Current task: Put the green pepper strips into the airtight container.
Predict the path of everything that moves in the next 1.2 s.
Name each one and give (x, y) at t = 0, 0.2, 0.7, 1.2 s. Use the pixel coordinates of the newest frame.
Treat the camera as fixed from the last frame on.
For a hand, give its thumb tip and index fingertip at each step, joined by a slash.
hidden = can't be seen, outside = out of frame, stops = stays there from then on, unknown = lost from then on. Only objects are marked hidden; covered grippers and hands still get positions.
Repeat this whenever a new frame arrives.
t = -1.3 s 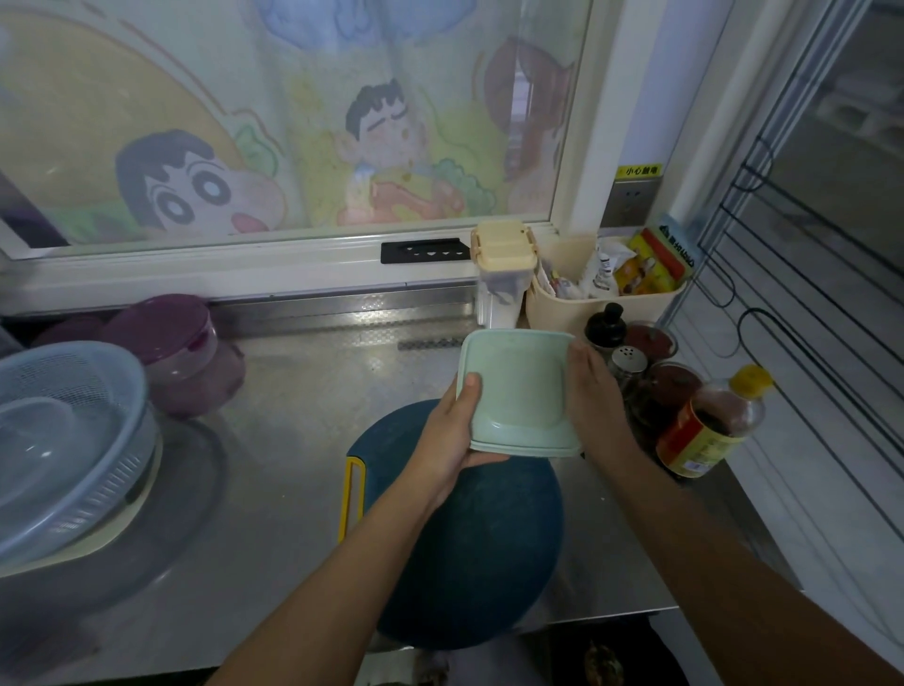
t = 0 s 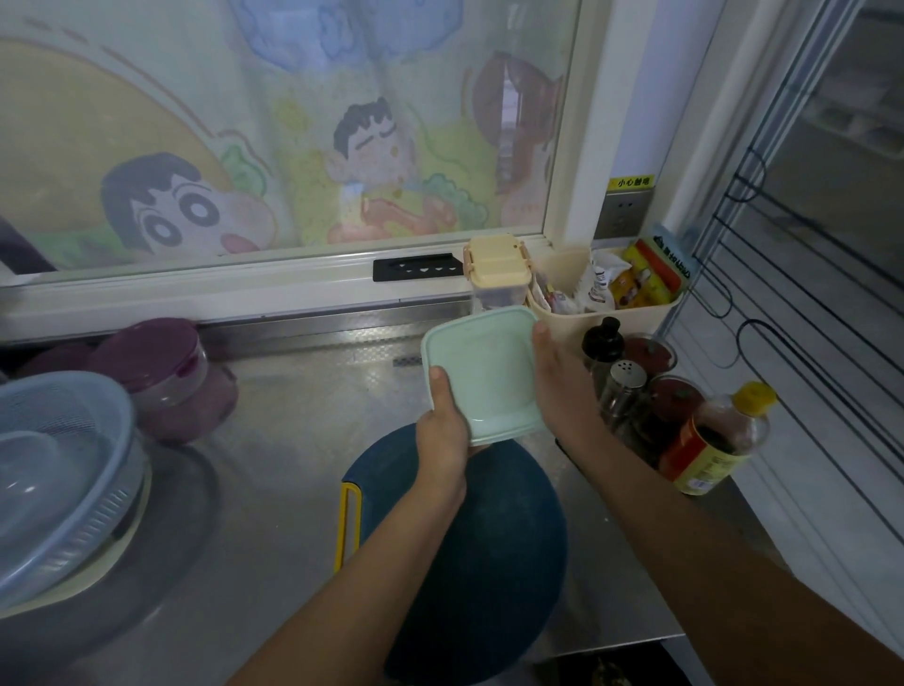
square container with pale green lid: (486, 375) (479, 377) (426, 362) (436, 328)
left hand: (439, 365)/(476, 395) (433, 365)/(469, 397) (416, 363)/(417, 383) (428, 351)/(424, 350)
right hand: (544, 319)/(529, 331) (530, 328)/(525, 368) (505, 482)/(506, 453) (506, 481)/(504, 454)

